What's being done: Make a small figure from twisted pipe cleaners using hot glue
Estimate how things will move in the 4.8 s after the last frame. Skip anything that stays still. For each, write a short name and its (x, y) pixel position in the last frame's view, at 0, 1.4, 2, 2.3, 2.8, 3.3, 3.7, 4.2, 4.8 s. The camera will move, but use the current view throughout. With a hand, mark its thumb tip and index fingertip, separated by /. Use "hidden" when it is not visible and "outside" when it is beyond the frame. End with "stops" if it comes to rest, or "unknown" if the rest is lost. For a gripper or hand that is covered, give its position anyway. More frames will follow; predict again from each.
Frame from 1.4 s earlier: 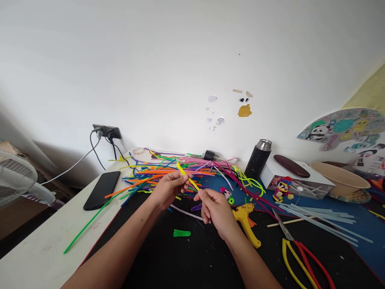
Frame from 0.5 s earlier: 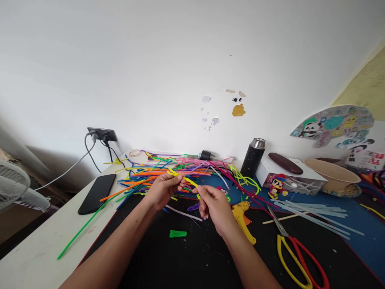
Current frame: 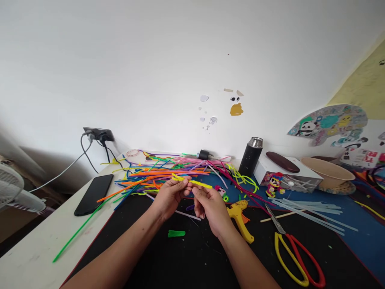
yellow pipe cleaner: (192, 182) (204, 185) (206, 186) (205, 187) (204, 187) (205, 187) (202, 180) (206, 183) (204, 184)
left hand: (190, 180)/(190, 178) (192, 187)/(192, 184) (193, 187)/(192, 190) (197, 194)/(194, 197) (200, 201)/(196, 202) (202, 199)/(200, 205) (200, 193)/(195, 196) (202, 195)/(200, 198) (200, 194)/(194, 200)
right hand: (193, 186)/(189, 190) (202, 180)/(206, 202) (197, 183)/(202, 203) (199, 181)/(195, 190) (198, 183)/(190, 190) (198, 182)/(190, 189) (196, 183)/(194, 195) (198, 183)/(195, 193) (197, 184)/(193, 189)

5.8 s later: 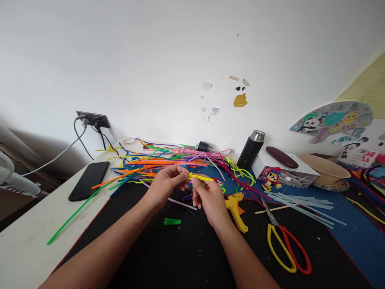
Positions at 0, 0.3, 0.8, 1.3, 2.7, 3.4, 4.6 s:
right hand: (192, 176)/(191, 187) (193, 176)/(190, 177) (191, 177)/(190, 175) (191, 179)/(188, 183) (195, 174)/(196, 182) (196, 174)/(193, 181) (190, 179)/(188, 184)

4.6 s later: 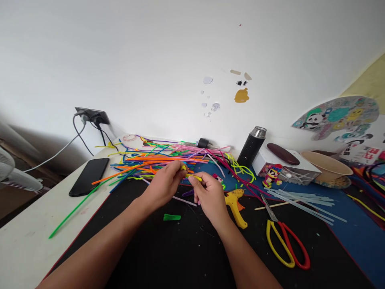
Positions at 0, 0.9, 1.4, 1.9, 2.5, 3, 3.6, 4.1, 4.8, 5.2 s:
left hand: (185, 170)/(185, 176) (191, 176)/(200, 177) (188, 172)/(196, 166) (186, 170)/(193, 163) (194, 178)/(202, 168) (193, 179)/(200, 170) (196, 179)/(194, 177) stops
right hand: (190, 175)/(188, 181) (185, 179)/(190, 189) (193, 172)/(193, 185) (192, 173)/(191, 184) (193, 173)/(195, 186) (191, 174)/(192, 185) (196, 171)/(198, 184) (197, 171)/(198, 183) (197, 171)/(198, 184) (194, 172)/(195, 184)

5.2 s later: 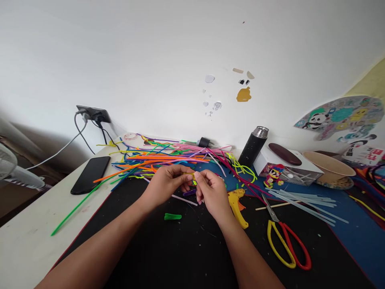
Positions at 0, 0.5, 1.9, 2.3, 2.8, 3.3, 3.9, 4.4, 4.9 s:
yellow pipe cleaner: (194, 178) (194, 174) (189, 178) (192, 177) (193, 176) (194, 176) (192, 177) (192, 171) (198, 167)
small folded green pipe cleaner piece: (173, 217) (173, 217) (173, 217) (173, 217) (173, 217) (173, 217) (173, 217) (173, 217) (183, 216)
left hand: (197, 176)/(195, 175) (197, 175)/(191, 177) (198, 185)/(194, 178) (198, 180)/(192, 181) (199, 179)/(192, 181) (198, 179)/(193, 175) (193, 177)/(188, 179) (186, 193)/(182, 193) (181, 221)/(181, 217)
right hand: (195, 172)/(196, 183) (193, 174)/(193, 176) (194, 173)/(196, 189) (195, 172)/(195, 188) (194, 171)/(196, 188) (200, 168)/(201, 187) (192, 173)/(196, 191) (196, 170)/(192, 183) (201, 168)/(195, 178)

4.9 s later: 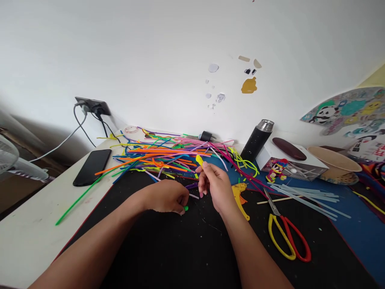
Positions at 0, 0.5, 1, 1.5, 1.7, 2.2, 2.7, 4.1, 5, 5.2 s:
yellow pipe cleaner: (200, 161) (196, 162) (193, 164) (190, 166) (190, 167) (195, 163) (189, 166) (186, 173) (187, 170) (188, 170)
small folded green pipe cleaner piece: (185, 209) (188, 163) (189, 164) (186, 167) (185, 167) (182, 167) (184, 204) stops
left hand: (182, 213)/(183, 210) (196, 167)/(188, 168) (196, 167)/(193, 165) (190, 158)/(187, 164) (189, 159)/(186, 164) (190, 164)/(185, 168) (188, 170)/(192, 169) (190, 167)/(187, 174) (191, 165)/(188, 172) (190, 168)/(191, 170)
right hand: (203, 161)/(197, 171) (200, 163)/(194, 173) (195, 165)/(191, 177) (197, 164)/(192, 178) (197, 163)/(195, 176) (193, 167)/(192, 174) (189, 171)/(187, 178) (186, 172)/(184, 185) (189, 170)/(188, 183) (190, 170)/(189, 182)

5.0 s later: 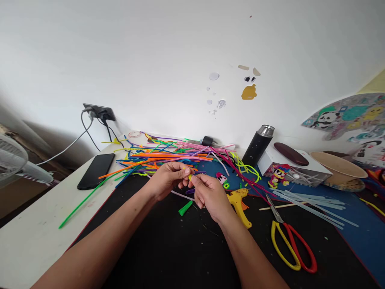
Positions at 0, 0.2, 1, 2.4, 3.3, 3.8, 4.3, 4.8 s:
left hand: (193, 170)/(190, 176) (192, 173)/(193, 175) (193, 171)/(189, 174) (191, 167)/(192, 171) (194, 171)/(192, 175) (195, 170)/(194, 174) (186, 162)/(184, 166) (192, 171)/(188, 171)
right hand: (191, 174)/(190, 187) (192, 175)/(191, 187) (193, 173)/(190, 184) (192, 174)/(189, 185) (195, 174)/(192, 188) (194, 173)/(192, 187) (201, 168)/(195, 178) (195, 172)/(193, 179)

